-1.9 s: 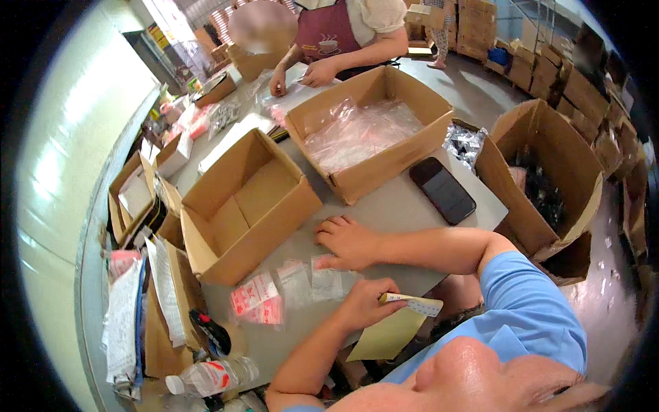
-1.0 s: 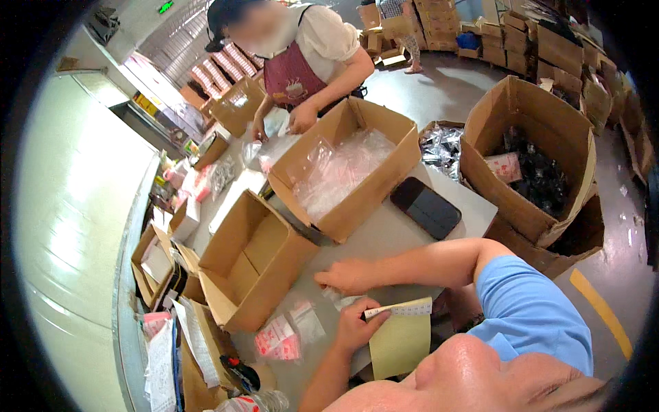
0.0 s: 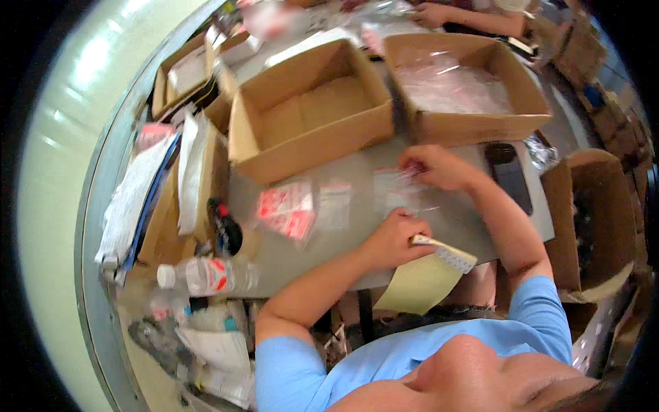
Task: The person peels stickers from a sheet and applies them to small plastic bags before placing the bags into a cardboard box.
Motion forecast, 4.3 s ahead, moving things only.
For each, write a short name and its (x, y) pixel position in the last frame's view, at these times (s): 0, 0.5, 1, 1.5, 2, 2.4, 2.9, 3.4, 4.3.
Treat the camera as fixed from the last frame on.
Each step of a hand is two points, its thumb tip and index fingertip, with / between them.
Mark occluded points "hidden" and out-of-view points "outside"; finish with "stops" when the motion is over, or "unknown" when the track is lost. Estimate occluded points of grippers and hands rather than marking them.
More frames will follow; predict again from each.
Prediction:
small clear zip bag: (412, 188) (431, 215) stops
small clear zip bag: (389, 187) (389, 187) (390, 188) (386, 181) (382, 168) (395, 163) (399, 164) (400, 170) (401, 182)
small clear zip bag: hidden (391, 207) (391, 207) (391, 207) (391, 207) (391, 207) (391, 207) (385, 208) (374, 199)
right hand: (418, 182)/(405, 168) (402, 176)/(403, 162) (392, 175)/(392, 168) (392, 173)/(388, 164) (392, 166)/(394, 161) (403, 154)/(402, 144) (409, 174)/(405, 160) (380, 203)/(375, 189) (396, 150)/(391, 152)

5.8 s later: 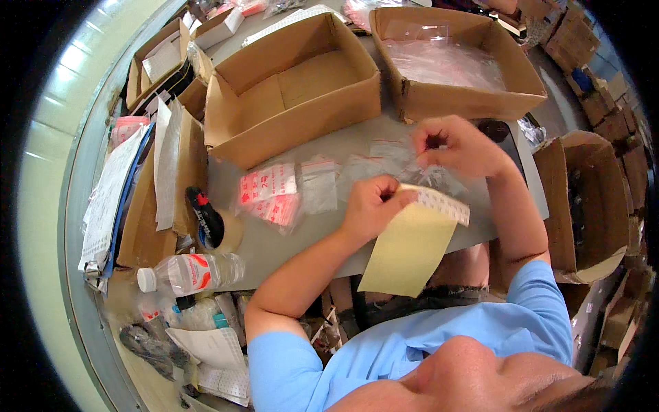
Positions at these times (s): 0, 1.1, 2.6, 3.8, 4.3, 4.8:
yellow sticker sheet: (412, 243) (417, 257) (413, 250) (408, 251) (413, 250) (405, 266)
left hand: (408, 194)/(397, 200) (426, 220)/(420, 216) (420, 205)/(419, 204) (419, 206)/(418, 204) (420, 201)/(417, 200) (433, 222)/(430, 217)
right hand: (423, 163)/(423, 155) (433, 187)/(438, 169) (459, 211)/(459, 201) (454, 215)/(459, 203) (462, 224)/(468, 215) (414, 155)/(411, 145)

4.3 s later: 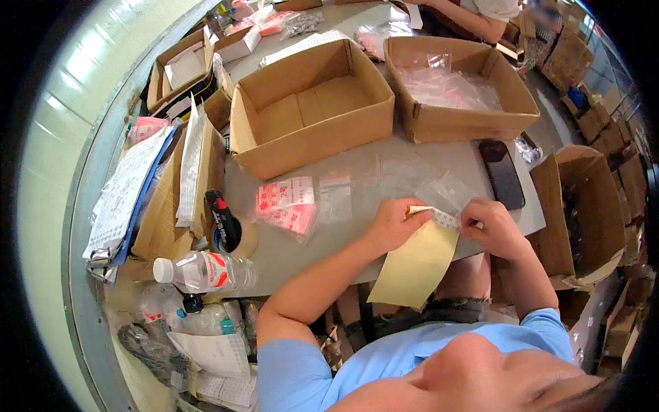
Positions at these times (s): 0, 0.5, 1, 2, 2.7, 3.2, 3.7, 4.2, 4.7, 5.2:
yellow sticker sheet: (416, 260) (409, 275) (408, 275) (410, 258) (413, 256) (411, 265) (407, 277) stops
small clear zip bag: (395, 172) (395, 172) (395, 172) (395, 172) (395, 172) (395, 172) (395, 172) (364, 165) (390, 187) (404, 171)
small clear zip bag: (381, 193) (381, 193) (381, 193) (381, 193) (381, 193) (381, 193) (381, 193) (381, 193) (384, 196) (406, 172)
left hand: (420, 214)/(417, 214) (433, 232)/(429, 228) (436, 236)/(430, 232) (421, 209)/(416, 212) (420, 206)/(417, 206) (430, 219)/(425, 219) (440, 242)/(436, 235) (443, 246)/(438, 237) stops
right hand: (459, 232)/(463, 223) (412, 175)/(409, 166) (399, 176)/(401, 170) (444, 211)/(446, 203) (451, 209)/(453, 195) (438, 197)/(437, 182) (385, 176)/(388, 163) (373, 162)/(380, 154) (393, 185)/(398, 173) (402, 171)/(410, 159)

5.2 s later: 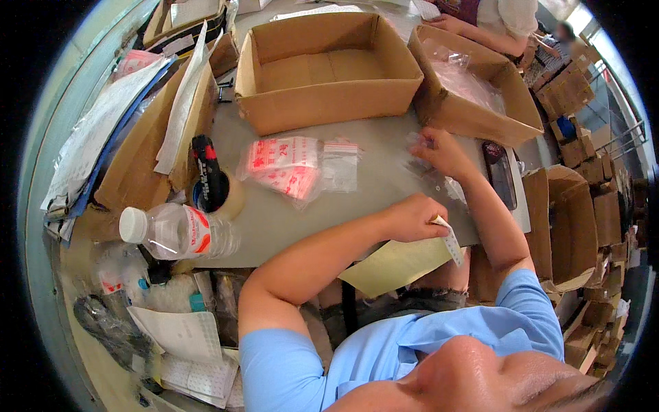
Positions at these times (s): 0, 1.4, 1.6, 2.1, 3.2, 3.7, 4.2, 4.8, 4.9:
yellow sticker sheet: (404, 264) (404, 261) (401, 264) (399, 266) (402, 263) (407, 258) (405, 255) (424, 220) (423, 217)
small clear zip bag: (449, 187) (449, 187) (449, 187) (483, 87) hidden hidden hidden hidden hidden
small clear zip bag: (422, 152) (475, 72) hidden hidden hidden hidden hidden hidden hidden
small clear zip bag: (420, 154) (475, 72) hidden hidden hidden hidden hidden hidden hidden
small clear zip bag: (340, 166) (340, 166) (340, 166) (340, 166) (418, 151) (422, 167) (399, 155) (401, 134) (401, 134)
left hand: (445, 235)/(439, 229) (444, 235)/(439, 228) (441, 238)/(437, 231) (443, 237)/(439, 228) (438, 241)/(432, 237) (433, 232)/(428, 229) (433, 228)/(428, 227) (417, 172)/(411, 173) (413, 167)/(408, 172)
right hand: (414, 152)/(423, 143) (474, 67)/(482, 57) (454, 107)/(457, 88) (484, 89)/(488, 82) (424, 143)/(425, 139) (417, 152)/(418, 146) (401, 141)/(414, 147) (432, 181)/(429, 162) (433, 180)/(431, 163)

